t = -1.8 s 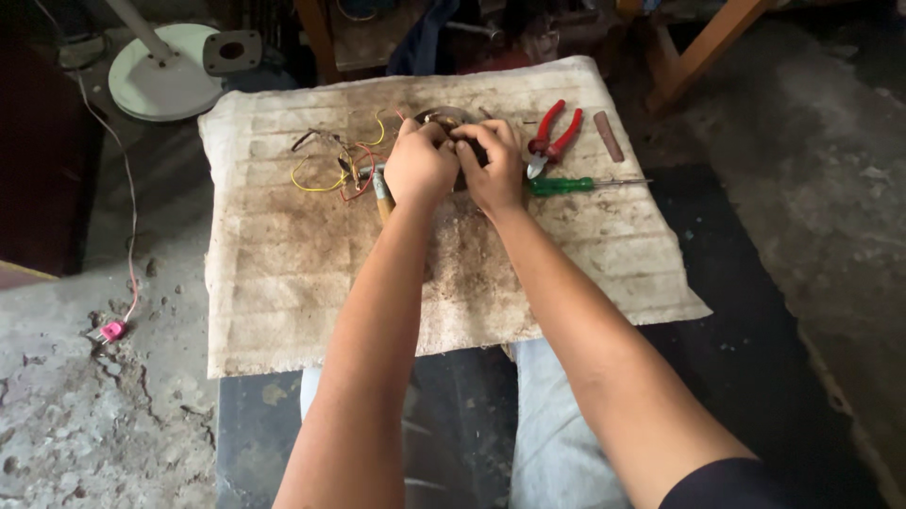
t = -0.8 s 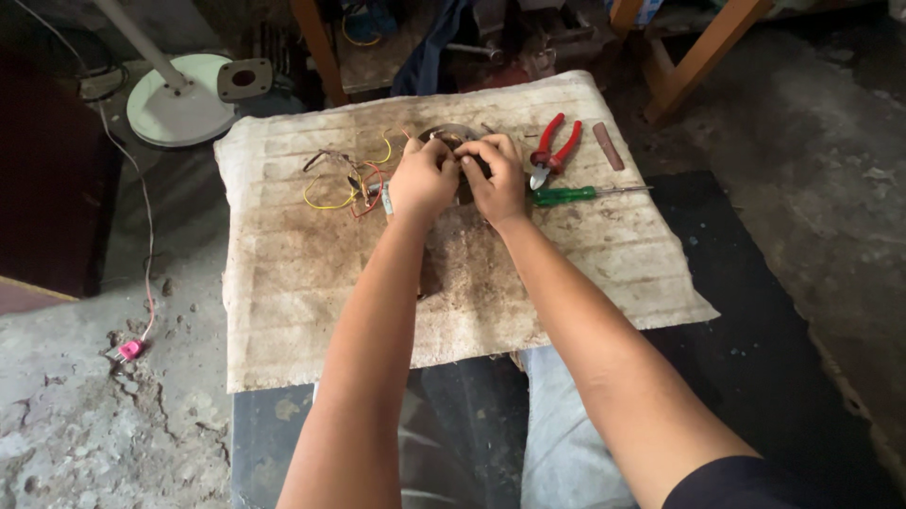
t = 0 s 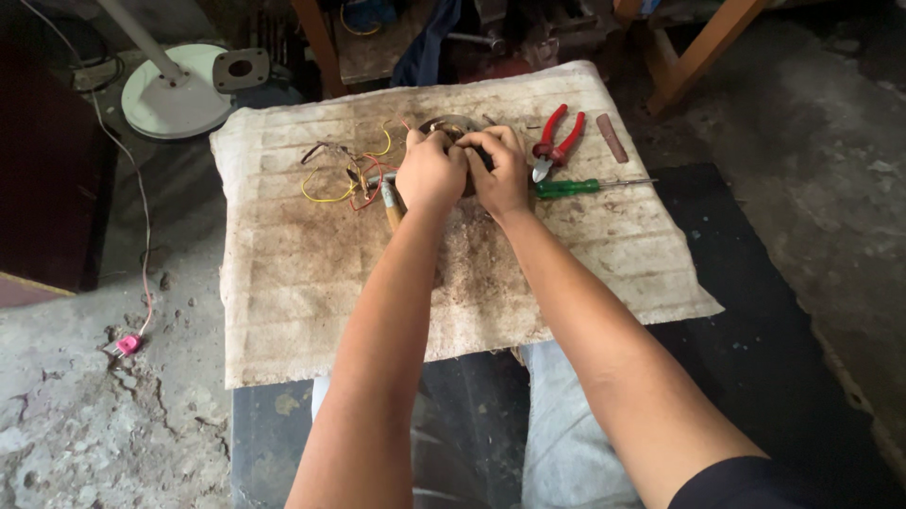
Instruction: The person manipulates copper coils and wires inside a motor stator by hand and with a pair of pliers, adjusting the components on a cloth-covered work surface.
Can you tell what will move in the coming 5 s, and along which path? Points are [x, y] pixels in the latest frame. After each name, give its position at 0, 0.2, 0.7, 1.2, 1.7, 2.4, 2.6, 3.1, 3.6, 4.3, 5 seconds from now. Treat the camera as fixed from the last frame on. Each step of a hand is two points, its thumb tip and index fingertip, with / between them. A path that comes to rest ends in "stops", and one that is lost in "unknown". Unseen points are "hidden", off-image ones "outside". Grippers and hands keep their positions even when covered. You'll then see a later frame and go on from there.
right hand: [467, 152]/[463, 142] [466, 151]/[464, 141] [466, 153]/[464, 143] [465, 151]/[466, 142] [464, 152]/[465, 142] [468, 153]/[467, 140] [468, 150]/[467, 141] [473, 144]/[473, 139] [467, 148]/[468, 138] [465, 150]/[468, 143] [476, 140]/[481, 132]

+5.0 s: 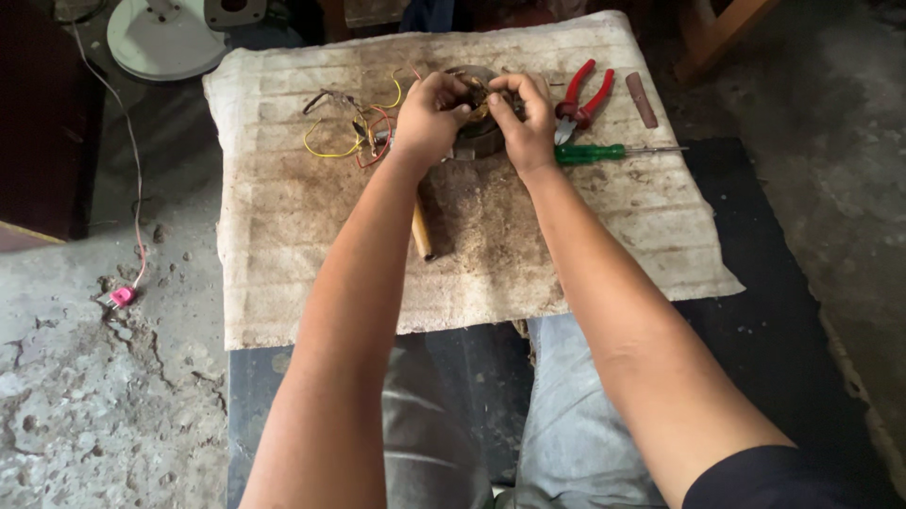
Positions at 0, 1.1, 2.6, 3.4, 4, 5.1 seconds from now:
left hand: [468, 110]/[458, 93] [466, 143]/[463, 117] [466, 135]/[468, 117] [467, 152]/[470, 127] [466, 127]/[463, 126] [294, 178]/[211, 174]
right hand: [491, 97]/[497, 88] [489, 107]/[490, 93] [489, 112]/[486, 96] [485, 119]/[491, 101] [489, 122]/[489, 93] [500, 116]/[498, 90]

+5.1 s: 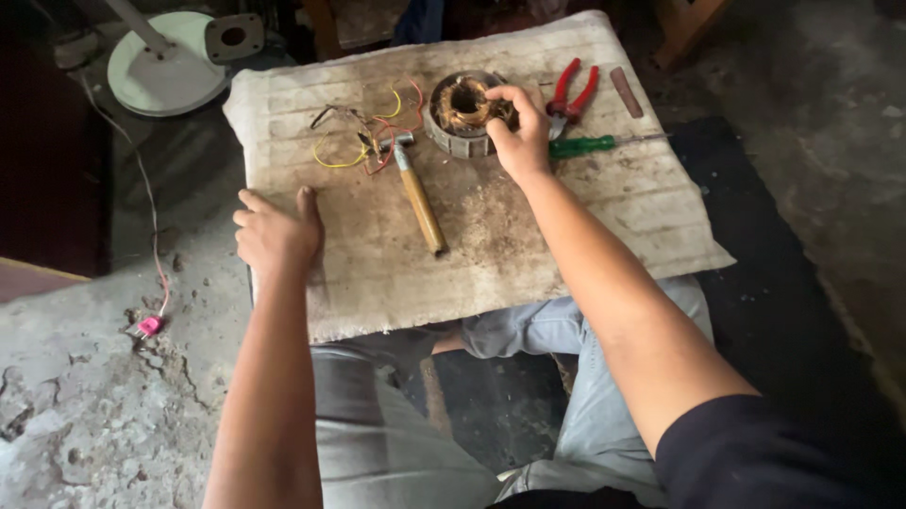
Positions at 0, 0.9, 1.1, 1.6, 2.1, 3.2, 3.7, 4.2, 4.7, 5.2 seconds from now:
red-handled cutting pliers: [568, 102] [568, 102] [568, 102] [568, 102] [568, 102] hidden [536, 63] [508, 49] [469, 76] [461, 67]
motor stator with copper coils: [469, 113] [460, 115] [459, 110] [452, 113] [464, 108] [460, 127] [459, 127] [458, 130] [451, 128] [458, 133]
left hand: [307, 191]/[230, 193] [299, 194]/[222, 198] [299, 195]/[229, 206] [399, 140]/[407, 116] [461, 109]/[459, 108] [452, 138]/[457, 124] [459, 136]/[453, 131] [457, 140]/[451, 134] [450, 142]/[455, 131] [456, 145]/[449, 121]
right hand: [495, 118]/[491, 94] [487, 121]/[479, 97] [486, 116]/[476, 91] [469, 115]/[470, 103] [475, 113]/[475, 101] [528, 90]/[539, 71] [538, 65]/[537, 50] [509, 11]/[502, 25] [455, 88]/[488, 11] [465, 69]/[472, 39]

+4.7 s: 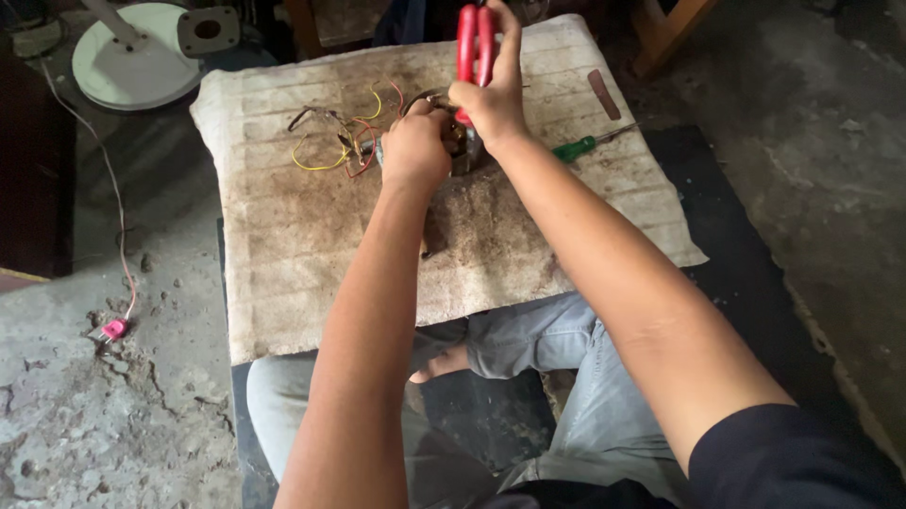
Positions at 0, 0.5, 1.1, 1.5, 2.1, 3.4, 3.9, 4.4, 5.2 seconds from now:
red-handled cutting pliers: [473, 78] [467, 68] [459, 53] [454, 57] [462, 72] hidden [534, 114] [552, 91] [531, 109]
right hand: [452, 90]/[488, 13] [464, 70]/[472, 41] [442, 61]/outside [436, 47]/outside [438, 17]/[445, 33] [479, 99]/[465, 103] [527, 87]/[523, 84] [542, 118]/[565, 95] [464, 143]/[458, 127]

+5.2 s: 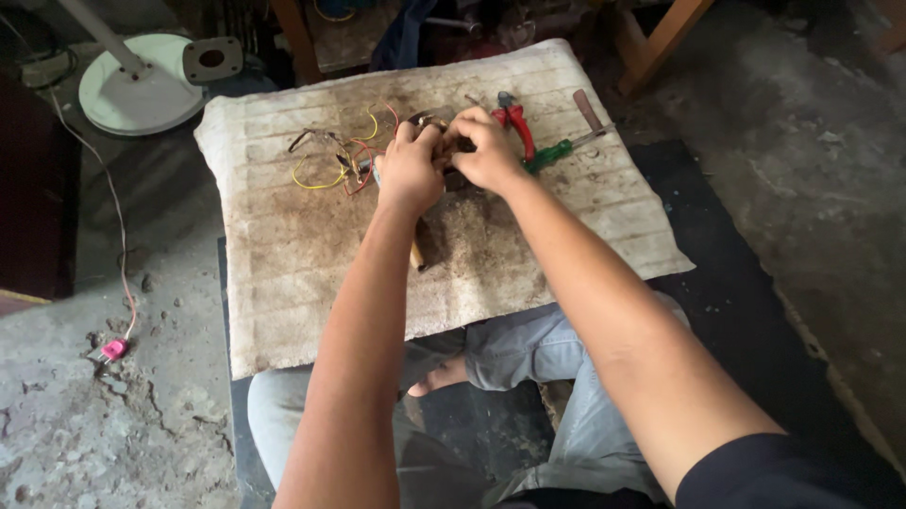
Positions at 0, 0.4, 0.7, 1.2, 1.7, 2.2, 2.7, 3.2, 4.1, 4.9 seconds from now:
left hand: [439, 164]/[440, 139] [442, 157]/[440, 142] [441, 158]/[440, 146] [441, 156]/[437, 150] [441, 146]/[431, 137] [432, 143]/[424, 135] [425, 135]/[422, 131] [425, 144]/[424, 132] [438, 152]/[436, 144] [446, 141]/[431, 140]
right hand: [454, 154]/[448, 139] [456, 156]/[448, 138] [461, 158]/[452, 146] [451, 149]/[450, 138] [454, 140]/[459, 127] [456, 137]/[460, 126] [453, 138]/[456, 126] [461, 130]/[463, 118] [458, 127]/[457, 119] [457, 131]/[456, 122]

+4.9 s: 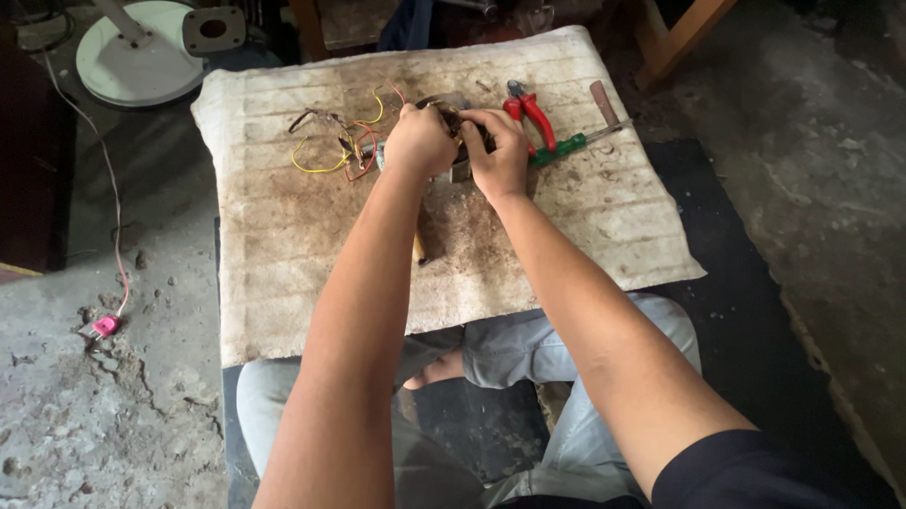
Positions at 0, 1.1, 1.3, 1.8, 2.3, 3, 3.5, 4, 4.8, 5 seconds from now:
left hand: [454, 132]/[437, 130] [448, 148]/[441, 134] [447, 148]/[442, 135] [455, 148]/[441, 131] [457, 152]/[439, 133] [446, 159]/[436, 141] [446, 160]/[438, 143] [451, 148]/[436, 138] [437, 126]/[437, 127] [438, 128]/[438, 132]
right hand: [465, 123]/[464, 113] [459, 138]/[456, 133] [455, 140]/[455, 135] [460, 131]/[462, 128] [453, 148]/[456, 135] [450, 147]/[454, 137] [459, 146]/[455, 132] [458, 134]/[462, 126] stops

